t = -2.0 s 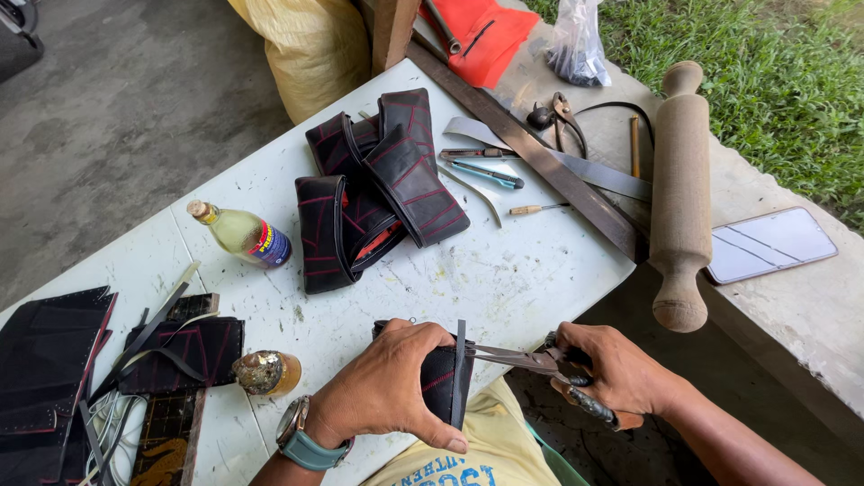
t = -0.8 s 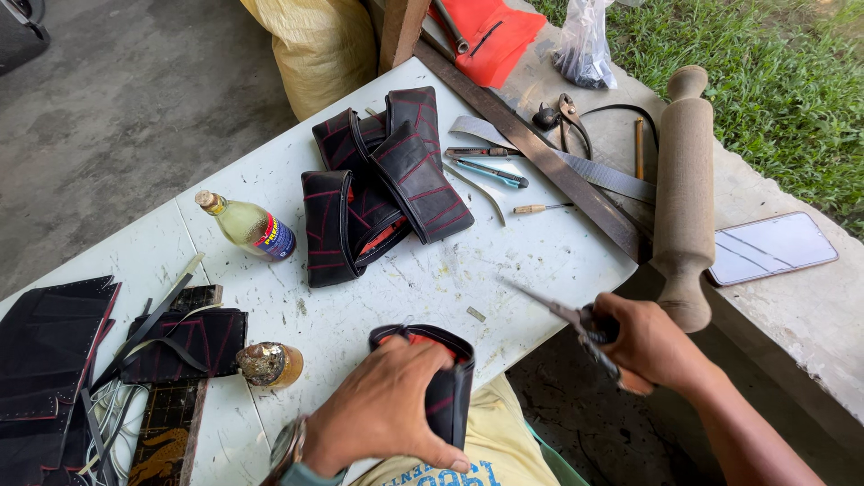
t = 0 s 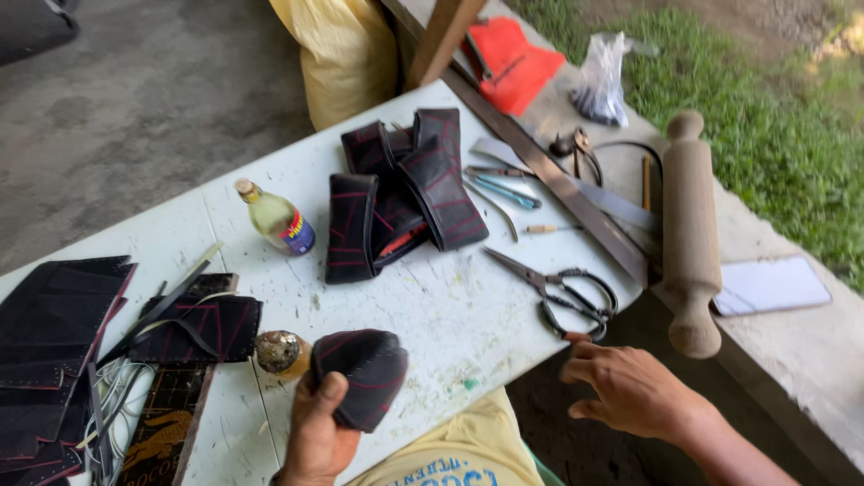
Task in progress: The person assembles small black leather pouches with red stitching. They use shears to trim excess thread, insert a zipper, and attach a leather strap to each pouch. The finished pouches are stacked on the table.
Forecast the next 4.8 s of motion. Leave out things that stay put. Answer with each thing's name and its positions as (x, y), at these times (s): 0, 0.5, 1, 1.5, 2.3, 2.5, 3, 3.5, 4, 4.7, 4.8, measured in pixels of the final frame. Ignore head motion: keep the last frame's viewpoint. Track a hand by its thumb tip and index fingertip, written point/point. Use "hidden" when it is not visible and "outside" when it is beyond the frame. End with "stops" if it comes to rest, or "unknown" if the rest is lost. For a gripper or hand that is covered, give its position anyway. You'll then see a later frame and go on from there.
black leather pouch with red stitching and lining: (360, 375) (398, 348) (396, 340) (402, 339) (394, 323) (407, 333) (382, 323) (384, 322) (409, 319) (401, 339) (398, 334)
left hand: (335, 379)/(358, 344) (428, 366)/(431, 339) (421, 359)/(422, 319) (385, 312)/(432, 296) (408, 318)/(417, 291) (406, 328)/(417, 303) (455, 365)/(447, 335) (431, 363)/(430, 334) (383, 322)/(402, 330) (405, 351)/(419, 327) (414, 352)/(422, 325)
right hand: (550, 406)/(554, 373) (467, 310)/(415, 304) (442, 317)/(416, 308) (417, 305)/(404, 292) (435, 293)/(418, 265) (449, 287)/(418, 272) (442, 322)/(433, 298) (460, 333)/(440, 278) (462, 302)/(428, 274) (450, 297)/(414, 309) (441, 301)/(413, 307)

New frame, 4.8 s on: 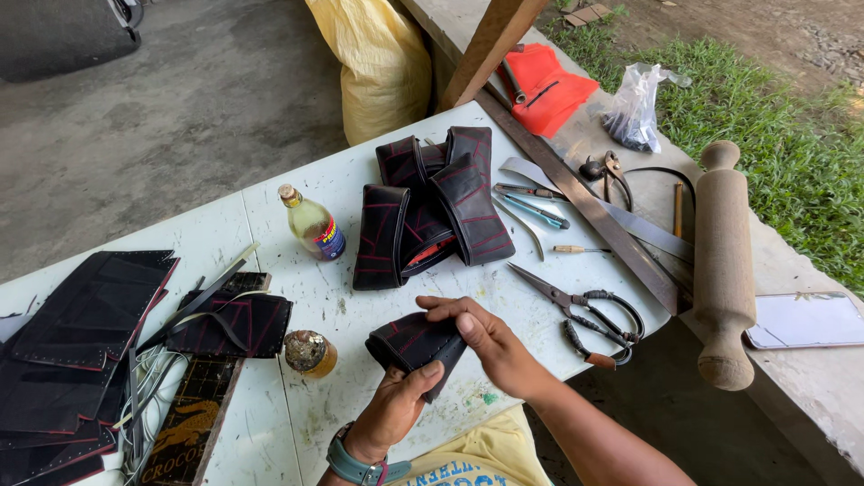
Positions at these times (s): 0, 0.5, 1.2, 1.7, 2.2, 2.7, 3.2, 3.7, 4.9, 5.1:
black leather pouch with red stitching and lining: (417, 346) (415, 340) (422, 341) (411, 349) (422, 355) (425, 333) (458, 358) (451, 366) (445, 337) (449, 338)
left hand: (431, 365)/(439, 338) (432, 347)/(453, 330) (477, 366)/(472, 355) (481, 353)/(465, 348) (496, 352)/(477, 357) (481, 349)/(477, 346) (467, 363)/(463, 364) (468, 364)/(466, 364) (452, 351)/(445, 357) (449, 357)/(443, 361)
right hand: (463, 315)/(434, 320) (440, 324)/(428, 307) (491, 341)/(478, 314) (479, 343)/(478, 339) (490, 343)/(483, 341) (487, 361)/(475, 319) (497, 362)/(475, 315) (469, 340)/(455, 314) (456, 300)/(459, 315) (456, 302)/(460, 315)

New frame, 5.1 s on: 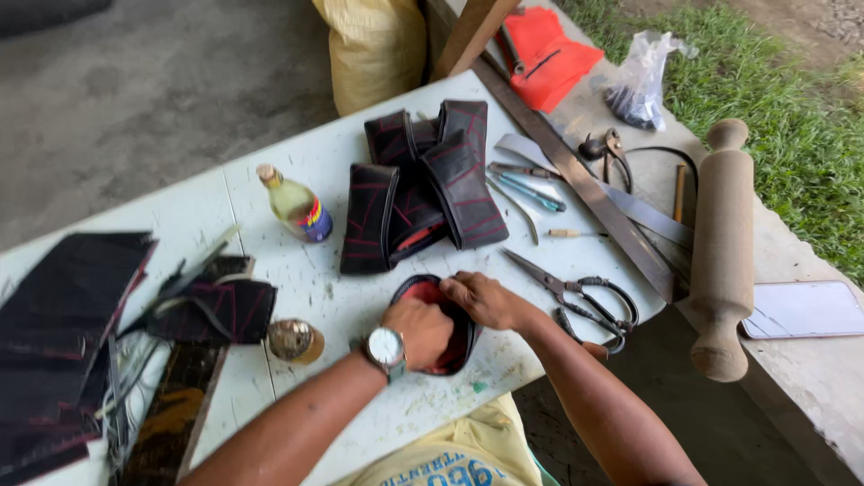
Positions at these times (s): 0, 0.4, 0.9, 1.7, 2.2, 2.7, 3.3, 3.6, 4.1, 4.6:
black leather pouch with red stitching and lining: (435, 321) (427, 330) (418, 310) (431, 312) (433, 318) (431, 334) (436, 325) (439, 324) (476, 307) (441, 301)
left hand: (435, 340)/(429, 344) (416, 347)/(411, 352) (404, 304)/(417, 276) (405, 309)/(416, 275) (407, 315)/(416, 277) (408, 320)/(417, 280) (402, 320)/(415, 285) (405, 308)/(421, 285) (384, 320)/(433, 276) (453, 345)/(417, 279)
right hand: (442, 286)/(446, 298) (440, 287)/(442, 294) (421, 386)/(417, 336) (398, 383)/(431, 360) (414, 394)/(434, 367) (456, 387)/(469, 374) (424, 399)/(437, 376) (421, 382)/(424, 367) (503, 290)/(475, 265) (448, 303)/(438, 275)

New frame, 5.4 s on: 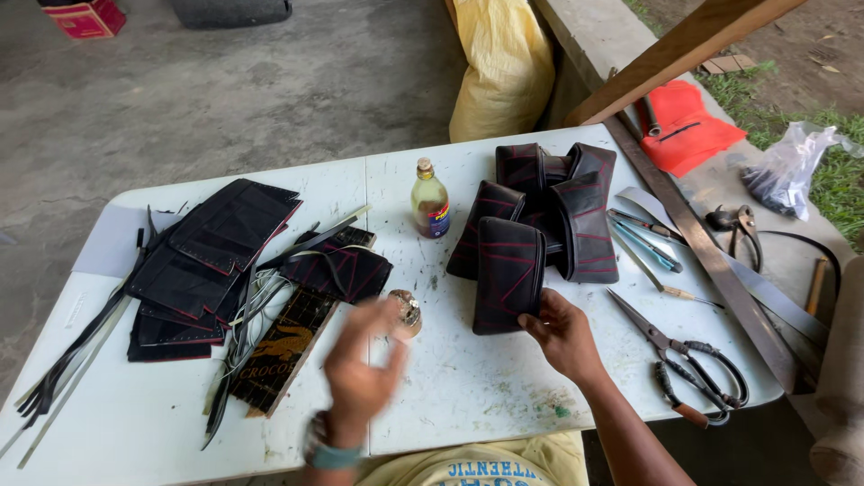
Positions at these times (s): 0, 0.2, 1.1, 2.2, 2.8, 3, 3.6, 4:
black leather pouch with red stitching and lining: (509, 275) (516, 277) (509, 271) (509, 271) (527, 285) (506, 278) (588, 252) (588, 252)
black leather pouch with exposed seams: (339, 270) (344, 268) (324, 270) (424, 275) (416, 359) (443, 380) (488, 382) (484, 364)
left hand: (407, 331)/(394, 303) (351, 314)/(341, 269) (306, 286)/(302, 276) (299, 312)/(346, 270) (356, 364)/(353, 343) (388, 356)/(387, 339) (451, 318)/(436, 295) (445, 308)/(431, 293)
right hand: (523, 319)/(521, 302) (525, 323)/(530, 296) (418, 299)/(405, 254) (497, 287)/(514, 279) (519, 359)/(517, 308) (510, 344)/(504, 293) (526, 364)/(507, 354) (538, 375)/(532, 359)

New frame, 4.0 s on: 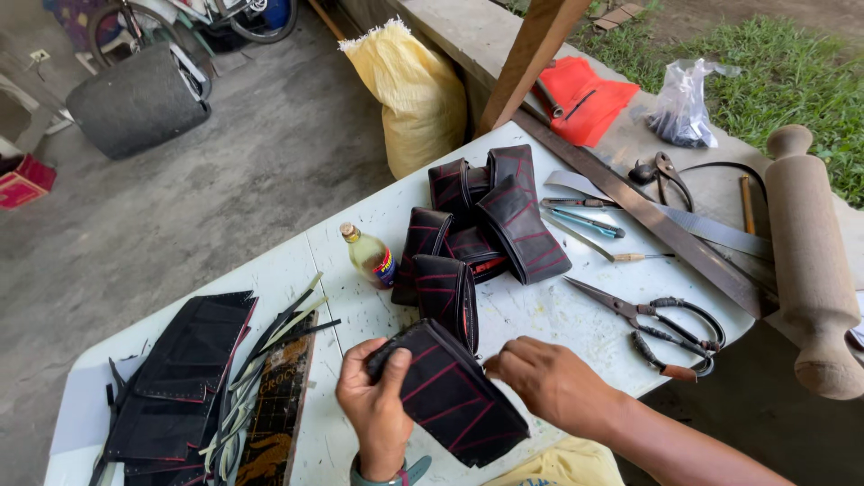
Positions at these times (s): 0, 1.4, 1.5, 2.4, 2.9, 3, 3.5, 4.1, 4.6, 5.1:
black leather pouch with exposed seams: (450, 393) (498, 329) (496, 313) (534, 325) (502, 308) (500, 312) (497, 315) (499, 317) (500, 313) (497, 322)
left hand: (397, 350)/(381, 340) (477, 374)/(438, 304) (485, 400)/(443, 305) (520, 409)/(520, 348) (472, 332)/(459, 304) (475, 327)/(457, 299) (504, 345)/(468, 290) (507, 356)/(474, 289) (511, 362)/(471, 283) (489, 324)/(465, 279)
right hand: (503, 385)/(493, 371) (523, 374)/(500, 347) (528, 345)/(504, 325) (549, 333)/(537, 297) (550, 316)/(542, 272) (536, 329)/(536, 277) (522, 344)/(525, 281) (520, 342)/(528, 278) (515, 332)/(533, 273) (510, 334)/(517, 279)

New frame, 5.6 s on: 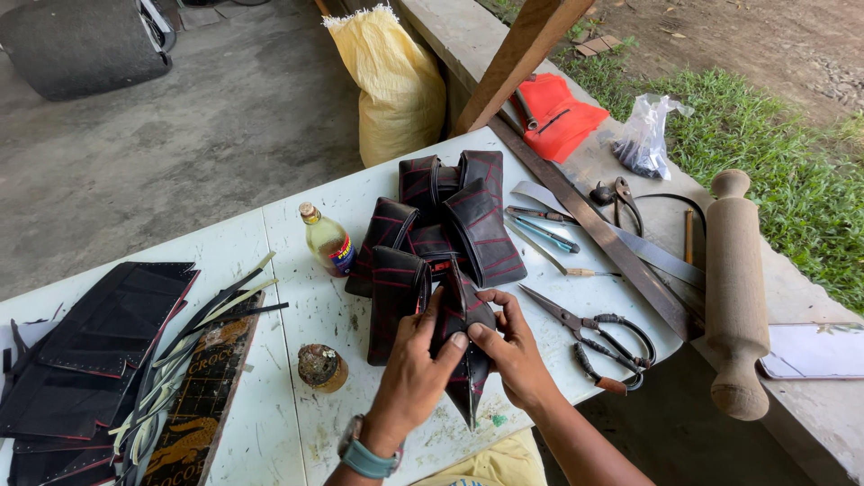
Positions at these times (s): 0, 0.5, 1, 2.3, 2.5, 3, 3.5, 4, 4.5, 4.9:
black leather pouch with exposed seams: (462, 337) (448, 381) (459, 380) (459, 418) (453, 425) (453, 443) (456, 421) (491, 395) (493, 405) (505, 392)
left hand: (462, 336)/(437, 286) (463, 375)/(439, 290) (447, 342)/(440, 304) (454, 376)/(452, 337) (447, 374)/(448, 345) (441, 380)/(440, 367) (428, 352)/(445, 335) (484, 417)/(488, 367) (491, 414)/(494, 409) (498, 395)/(495, 396)
right hand: (473, 327)/(479, 294) (466, 375)/(460, 312) (469, 342)/(458, 312) (469, 372)/(456, 335) (462, 375)/(452, 347) (457, 378)/(451, 367) (470, 388)/(471, 358) (516, 454)/(532, 337) (511, 407)/(509, 407) (526, 390)/(544, 402)

